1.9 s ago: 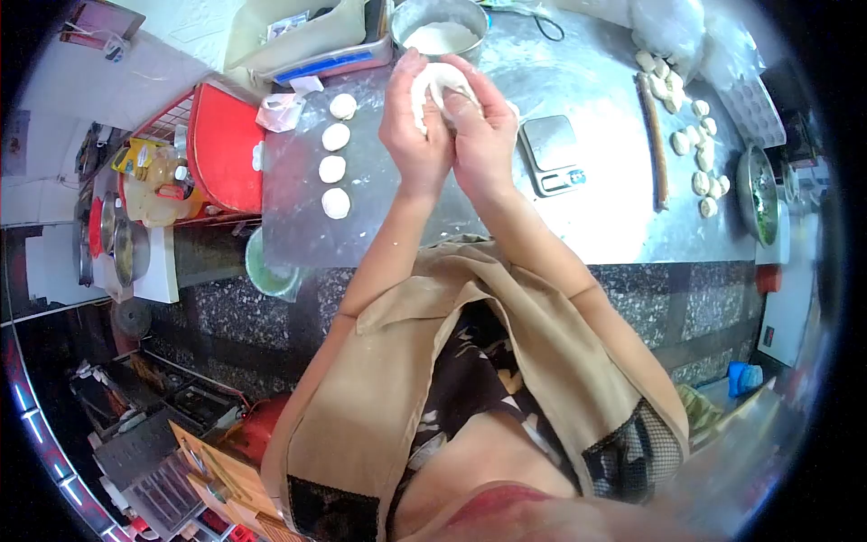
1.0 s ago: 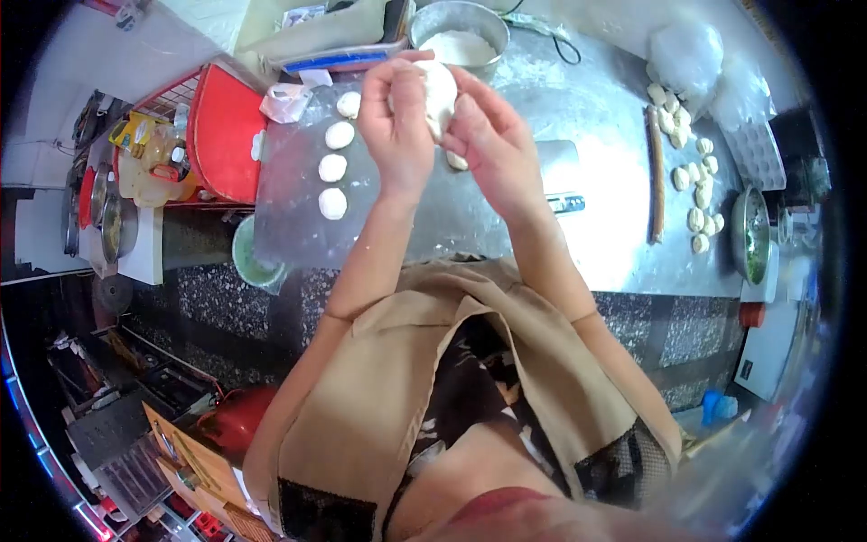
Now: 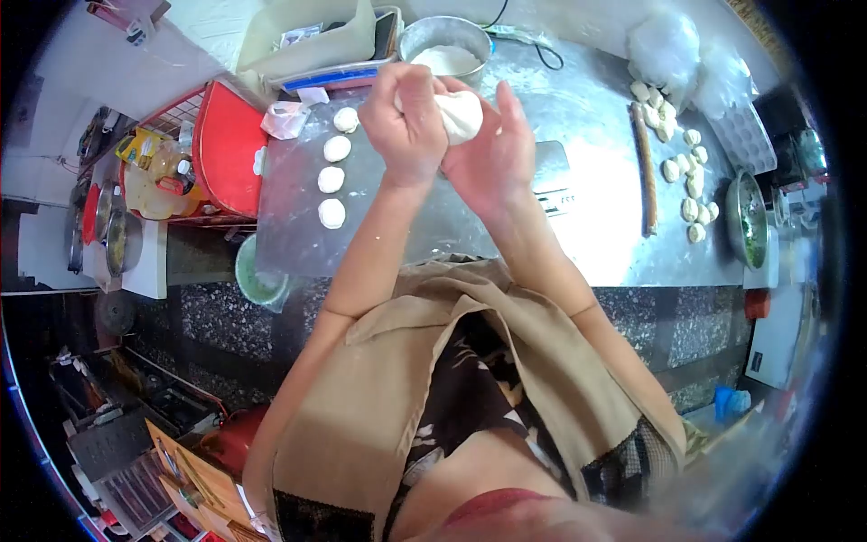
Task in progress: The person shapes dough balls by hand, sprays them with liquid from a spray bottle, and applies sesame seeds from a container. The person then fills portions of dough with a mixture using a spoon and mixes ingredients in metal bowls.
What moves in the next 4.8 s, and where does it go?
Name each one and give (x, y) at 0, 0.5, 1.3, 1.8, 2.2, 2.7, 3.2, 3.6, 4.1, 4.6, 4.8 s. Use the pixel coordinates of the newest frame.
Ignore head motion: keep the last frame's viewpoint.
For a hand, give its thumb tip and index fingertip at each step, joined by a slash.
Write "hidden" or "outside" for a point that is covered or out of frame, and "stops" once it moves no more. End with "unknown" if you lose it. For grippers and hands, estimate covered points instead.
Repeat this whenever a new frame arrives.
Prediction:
white dough ball: (454, 115) (475, 133) (463, 129) (469, 120) (465, 119) (443, 137) (387, 110) (373, 106) stops
white dough ball: hidden hidden hidden hidden hidden (464, 120) (464, 120) (464, 120) (465, 120) (430, 79) (423, 77)
left hand: (435, 73)/(431, 70) (415, 71)/(445, 105) (478, 100)/(479, 109) (479, 116)/(464, 78) (448, 123)/(453, 81) (427, 144)/(428, 124) (384, 157)/(384, 143) (355, 127)/(353, 119) (393, 109)/(384, 93) (405, 59)/(426, 55) (381, 61)/(410, 45)
right hand: (501, 87)/(445, 79) (524, 100)/(466, 71) (502, 90)/(454, 71) (484, 103)/(447, 95) (475, 91)/(443, 84) (451, 118)/(435, 120) (374, 105)/(377, 98) (371, 110)/(373, 94) (463, 124)/(478, 110) (460, 63)/(444, 72) (464, 54)/(447, 66)

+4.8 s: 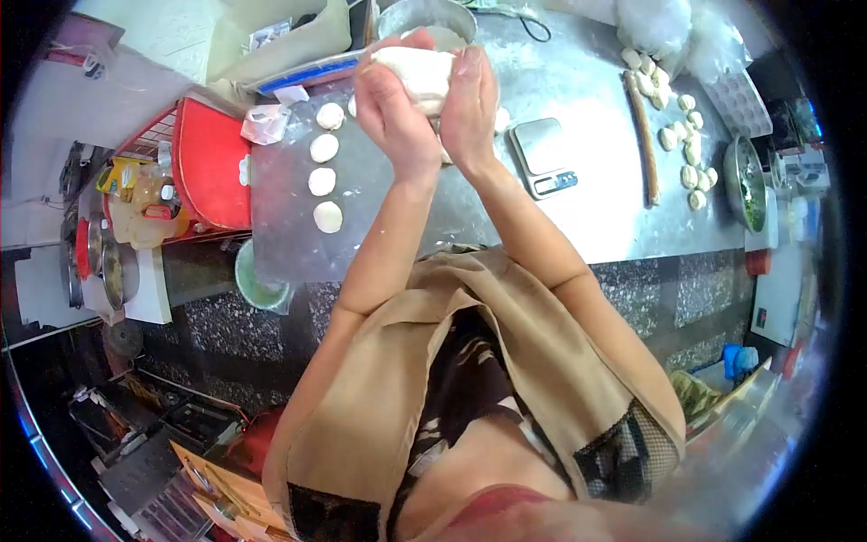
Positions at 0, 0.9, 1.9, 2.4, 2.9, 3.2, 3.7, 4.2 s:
white dough ball: (417, 79) (419, 88) (432, 80) (435, 77) (429, 92) (429, 98) (424, 92) (465, 133)
left hand: (370, 69)/(400, 44) (421, 87)/(405, 60) (437, 82)/(424, 64) (415, 80)/(421, 51) (409, 93)/(413, 67) (427, 89)/(423, 71) (461, 114)/(385, 61) (481, 175)/(420, 97)
right hand: (465, 51)/(442, 62) (438, 88)/(436, 56) (459, 71)/(452, 49) (450, 82)/(445, 64) (452, 90)/(446, 74) (448, 96)/(442, 84) (464, 86)/(447, 73) (502, 145)/(511, 93)

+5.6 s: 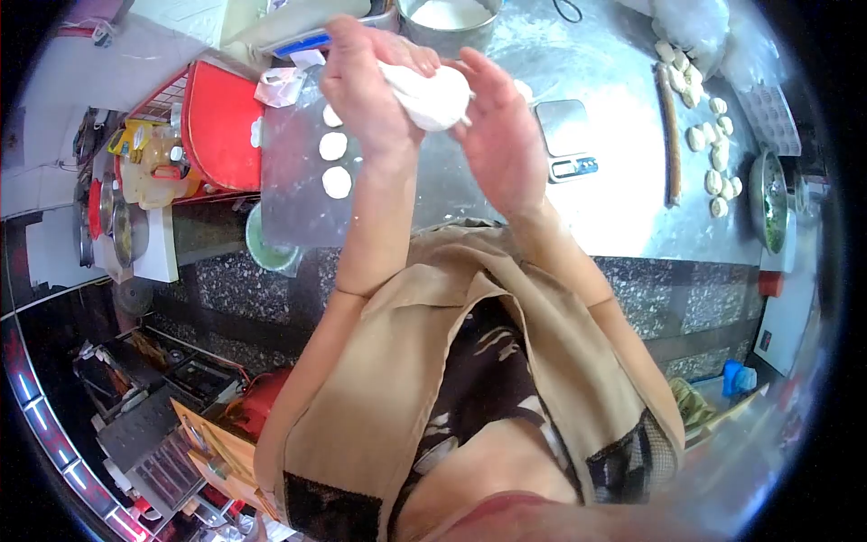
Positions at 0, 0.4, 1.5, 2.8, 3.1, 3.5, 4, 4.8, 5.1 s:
white dough ball: (433, 98) (478, 107) (378, 105) stops
white dough ball: (472, 96) (472, 96) (472, 96) (394, 82) (408, 72) (419, 51) (411, 77) (454, 51) (434, 66)
left hand: (322, 36)/(389, 64) (477, 74)/(473, 44) (367, 120)/(354, 112) (334, 69)/(340, 29) (361, 54)/(352, 31) (415, 70)/(380, 25) (404, 77)/(382, 37) (431, 42)/(426, 9) (441, 66)/(410, 28)
right hand: (460, 122)/(459, 53) (496, 68)/(451, 56) (399, 92)/(399, 71) (416, 98)/(403, 60) (422, 84)/(420, 49) (448, 78)/(445, 16) (440, 88)/(450, 37) (457, 52)/(456, 32) (451, 73)/(444, 48)

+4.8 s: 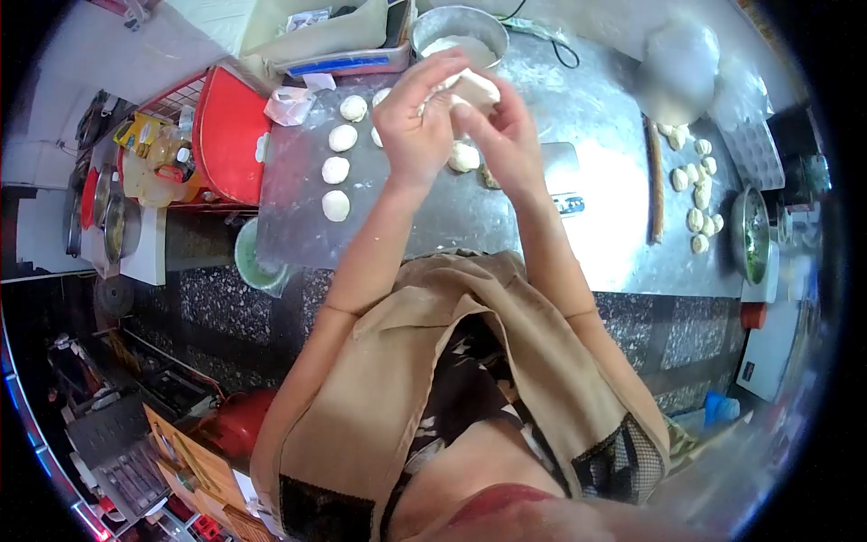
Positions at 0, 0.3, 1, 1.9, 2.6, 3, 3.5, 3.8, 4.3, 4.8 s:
white dough ball: (466, 91) (447, 105) (417, 104) (420, 176) (250, 396) (244, 440) (215, 458) (156, 431) (174, 338) (237, 237)
left hand: (454, 82)/(455, 53) (458, 104)/(435, 67) (404, 88)/(381, 60) (478, 199)/(414, 76) (282, 355)/(220, 341) (256, 385)/(214, 388) (197, 436)/(227, 430) (154, 383)/(133, 401) (180, 307)/(137, 329) (246, 219)/(233, 211)
right hand: (475, 93)/(475, 76) (465, 111)/(460, 89) (445, 126)/(451, 83) (472, 185)/(462, 150) (253, 344)/(245, 340) (244, 392)/(239, 391) (237, 407)/(203, 386) (160, 352)/(158, 365) (183, 277)/(172, 293) (262, 204)/(251, 216)

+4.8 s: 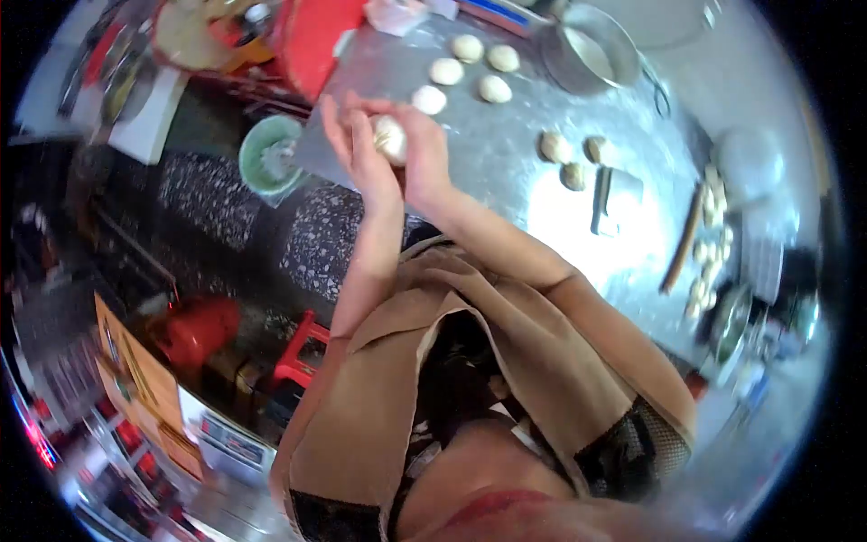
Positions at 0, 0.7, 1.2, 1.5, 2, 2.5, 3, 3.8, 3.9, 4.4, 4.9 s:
white dough ball: (389, 138) (479, 102) (488, 118) stops
white dough ball: (554, 146) (554, 146) (528, 142) (610, 119) (674, 155) (659, 144) (672, 128) (673, 147) (668, 142) (664, 140) (683, 166)
left hand: (365, 115)/(337, 97) (404, 135)/(402, 132) (493, 144)/(490, 131) (631, 122)/(626, 98) (674, 125)/(670, 116) (642, 90)/(653, 90) (694, 164)/(633, 52) (682, 157)/(683, 101) (676, 151)/(676, 97) (657, 128)/(651, 69) (693, 181)/(696, 137)
right hand: (401, 106)/(372, 115) (462, 101)/(467, 89) (522, 146)/(532, 141) (633, 110)/(616, 110) (716, 160)/(679, 133) (711, 134)/(666, 115) (704, 145)/(673, 101) (670, 140)/(676, 109) (666, 146)/(668, 107) (656, 193)/(690, 130) (691, 177)/(691, 146)

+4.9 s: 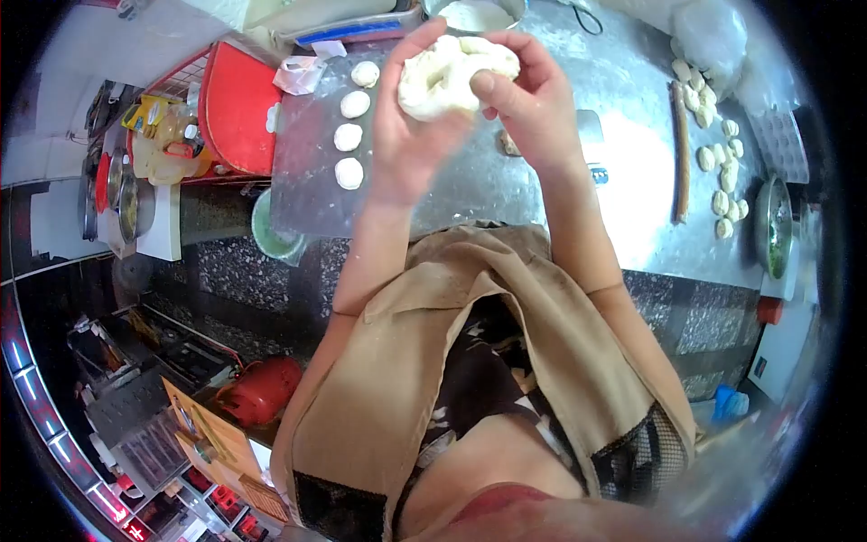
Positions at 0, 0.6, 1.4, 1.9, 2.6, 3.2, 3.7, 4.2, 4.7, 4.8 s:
white dough ball: (451, 76) (441, 98) (404, 96) (427, 85) (467, 74) (499, 101) (463, 121) (432, 148) (414, 173) (412, 176)
left hand: (457, 84)/(446, 34) (485, 134)/(462, 42) (335, 64)/(370, 84) (352, 35)/(398, 62) (445, 24)/(402, 5) (528, 93)/(508, 50) (476, 108)/(424, 56) (425, 144)/(382, 98) (402, 155)/(403, 131) (391, 168)/(398, 153)
right hand: (475, 79)/(479, 43) (460, 102)/(438, 79) (430, 96)/(421, 67) (436, 119)/(434, 58) (525, 51)/(459, 42) (512, 69)/(464, 67) (477, 92)/(430, 90) (445, 117)/(416, 105) (415, 151)/(405, 135) (403, 168)/(398, 162)

